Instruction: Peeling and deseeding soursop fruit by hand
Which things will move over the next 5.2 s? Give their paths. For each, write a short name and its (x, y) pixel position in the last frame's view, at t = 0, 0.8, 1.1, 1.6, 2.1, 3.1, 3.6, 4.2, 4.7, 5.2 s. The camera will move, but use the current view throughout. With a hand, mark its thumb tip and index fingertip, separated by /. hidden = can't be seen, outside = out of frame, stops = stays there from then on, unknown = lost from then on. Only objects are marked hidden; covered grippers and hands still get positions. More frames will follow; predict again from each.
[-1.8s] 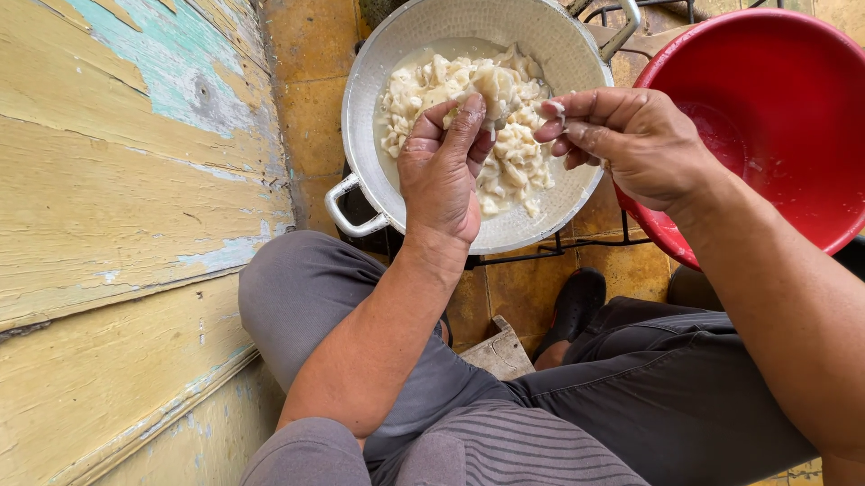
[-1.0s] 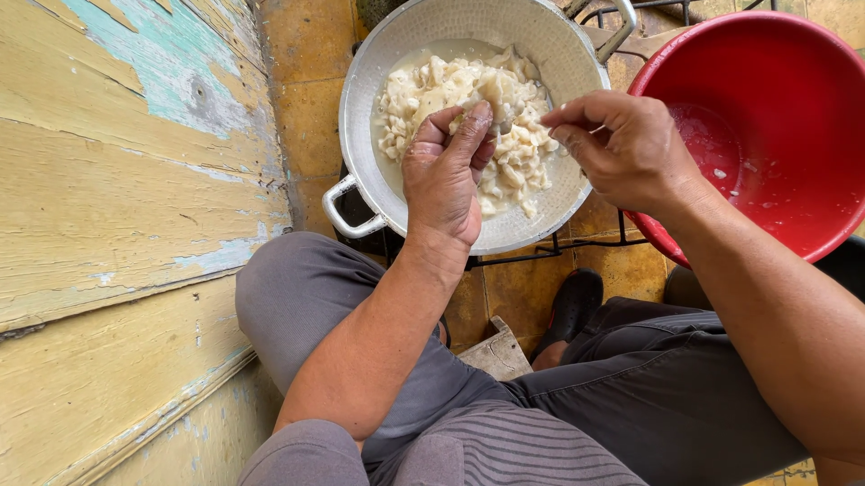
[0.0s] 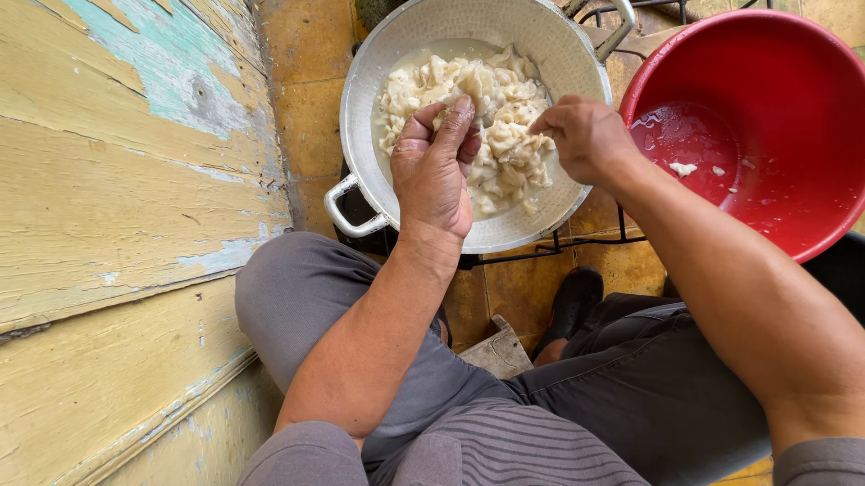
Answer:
small piece of soursop pulp: (473, 94) (473, 93) (475, 93) (473, 93) (473, 92) (477, 98) (494, 111) (523, 129) (545, 134) (553, 145)
left hand: (465, 102)/(449, 113) (463, 103)/(446, 114) (464, 103)/(447, 114) (464, 103)/(449, 113) (464, 103)/(450, 113) (463, 122)/(453, 117) (483, 126)/(468, 128) (532, 159)/(501, 119) (545, 161)/(533, 127) (547, 165)/(536, 137)
right hand: (550, 132)/(539, 134) (547, 147)/(526, 143) (540, 141)/(531, 149) (556, 157)/(524, 124) (559, 156)/(532, 110) (657, 128)/(646, 114) (808, 351)/(862, 314) (746, 176)/(747, 145) (575, 146)/(572, 126) (586, 141)/(581, 136)

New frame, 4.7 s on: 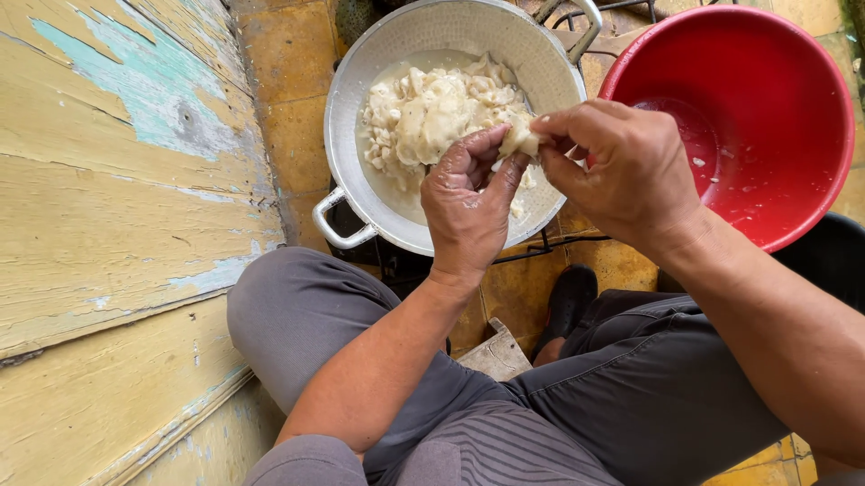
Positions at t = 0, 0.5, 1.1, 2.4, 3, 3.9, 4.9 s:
small piece of soursop pulp: (520, 139) (529, 149) (522, 140) (507, 133) (516, 145) (501, 166) (503, 152)
left hand: (523, 165)/(508, 133) (526, 169)/(514, 142) (520, 162)/(509, 133) (506, 154)/(490, 126) (515, 160)/(502, 140) (517, 150)/(517, 150) (515, 166)/(510, 144)
right hand: (549, 148)/(545, 130) (561, 143)/(555, 139) (552, 148)/(538, 115) (533, 156)/(540, 133) (548, 130)/(547, 132) (521, 144)/(533, 156) (534, 154)/(534, 121)

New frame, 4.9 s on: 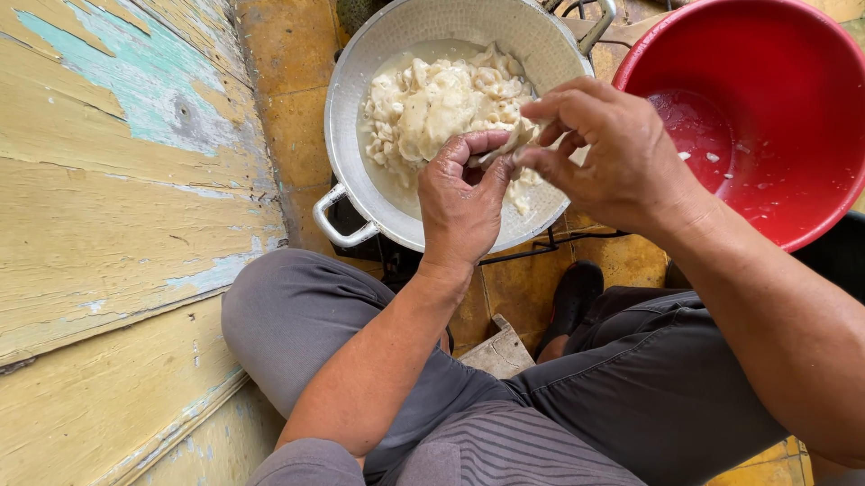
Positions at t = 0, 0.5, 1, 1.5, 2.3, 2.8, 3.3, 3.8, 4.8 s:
left hand: (514, 163)/(508, 140) (510, 158)/(500, 143) (519, 159)/(509, 148) (523, 156)/(513, 144) (523, 153)/(513, 143) (501, 152)/(488, 134) (517, 155)/(504, 143) (519, 157)/(504, 143) (512, 151)/(497, 139)
right hand: (533, 151)/(533, 116) (528, 146)/(525, 134) (543, 144)/(522, 113) (542, 129)/(545, 130) (536, 133)/(542, 136) (568, 130)/(557, 128) (540, 141)/(542, 136) (555, 129)/(559, 129) (528, 143)/(531, 139)

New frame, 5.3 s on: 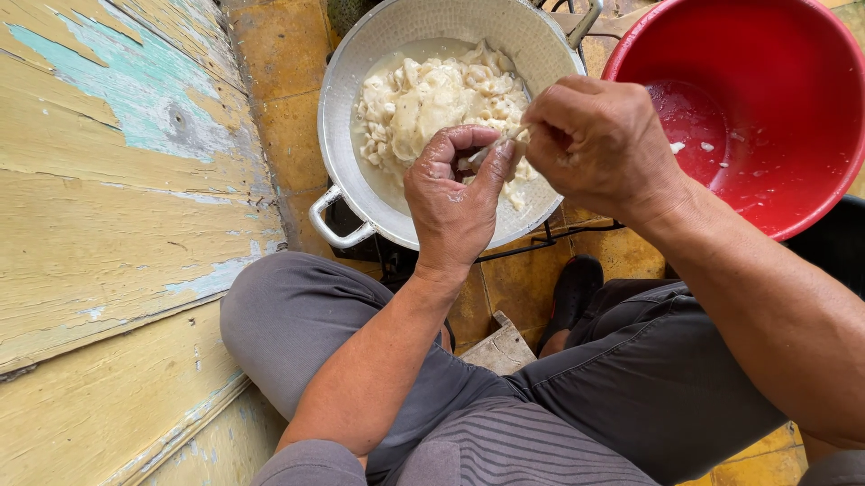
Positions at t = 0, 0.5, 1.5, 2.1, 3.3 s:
small piece of soursop pulp: (495, 149) (498, 140) (512, 143) (497, 132) (485, 133)
left hand: (509, 153)/(495, 141) (477, 143)/(469, 133) (505, 154)/(493, 137) (475, 142)/(459, 113) (469, 147)/(446, 115)
right hand: (541, 125)/(543, 134) (551, 127)/(547, 130) (540, 118)/(545, 125) (551, 122)/(550, 120) (546, 110)/(554, 110)

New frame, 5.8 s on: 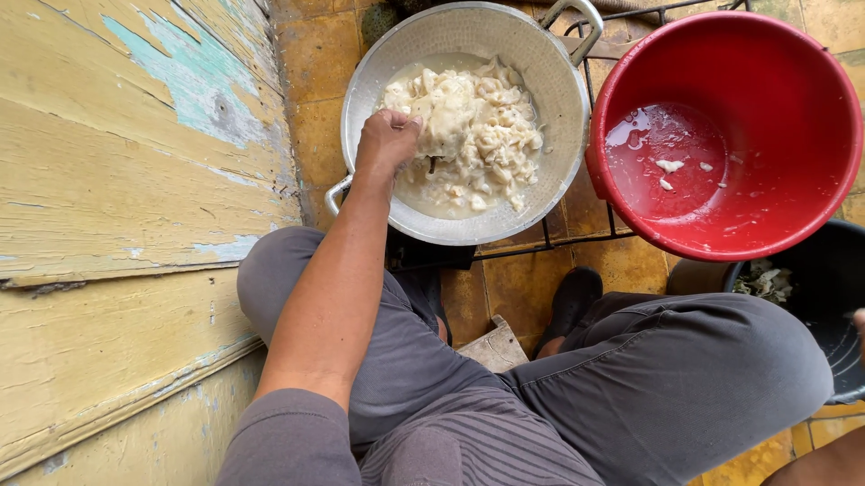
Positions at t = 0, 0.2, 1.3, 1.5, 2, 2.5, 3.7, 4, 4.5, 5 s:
large peeled soursop chunk: (442, 116) (439, 115) (446, 112) (453, 103) (524, 76) (734, 84) (728, 104) (678, 100) (669, 96) (648, 103)
rounded lump of soursop pulp: hidden hidden hidden hidden hidden hidden (840, 87) (831, 93) (811, 117) (722, 168)
left hand: (420, 126)/(409, 127) (414, 115)/(411, 132) (430, 107)/(422, 125) (429, 100)/(427, 117) (506, 105)/(486, 91) (711, 103)/(685, 94) (683, 109)/(682, 114) (680, 104)/(676, 103) (684, 125)/(654, 69) (658, 112)/(630, 83)

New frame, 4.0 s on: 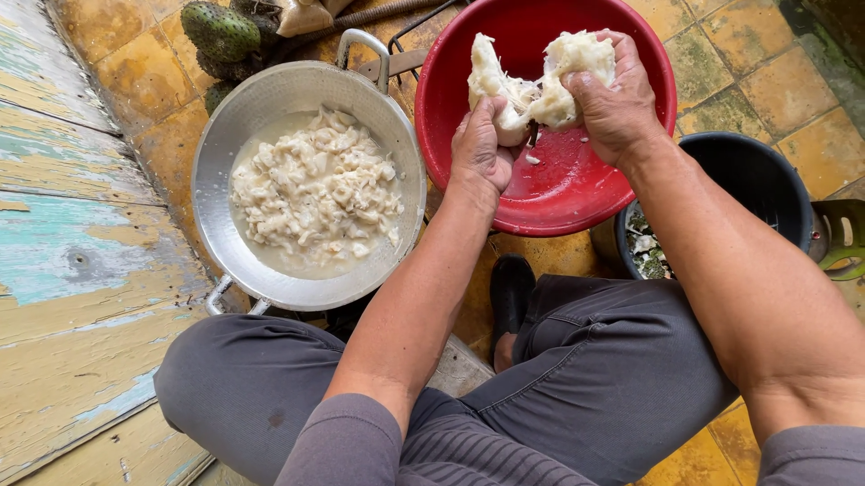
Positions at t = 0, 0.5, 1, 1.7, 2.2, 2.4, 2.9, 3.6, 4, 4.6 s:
large peeled soursop chunk: (497, 94) (485, 96) (469, 110) (465, 110) (465, 115) (465, 113) (473, 128) (469, 123) (421, 90) (218, 148)
rounded lump of soursop pulp: (574, 73) (580, 93) (551, 152) (529, 171) (529, 171) (529, 171) (529, 171) (529, 171) (529, 171) hidden
soursop core with dark stem: hidden hidden (507, 133) (508, 126) (494, 128) (492, 126) (524, 50) (750, 240) hidden hidden
left hand: (496, 101)/(499, 97) (505, 121)/(463, 76) (474, 120)/(448, 96) (469, 130)/(454, 90) (469, 144)/(459, 92) (470, 143)/(458, 88) (465, 155)/(464, 106) (471, 152)/(476, 114) (424, 121)/(419, 79) (242, 170)/(224, 144)
right hand: (570, 81)/(591, 37) (579, 94)/(596, 55) (561, 165)/(554, 121) (512, 142)/(496, 125) (500, 132)/(504, 123) (499, 123)/(507, 120) (568, 48)/(567, 57) (770, 242)/(769, 231) (711, 185)/(730, 150) (317, 164)/(318, 184)

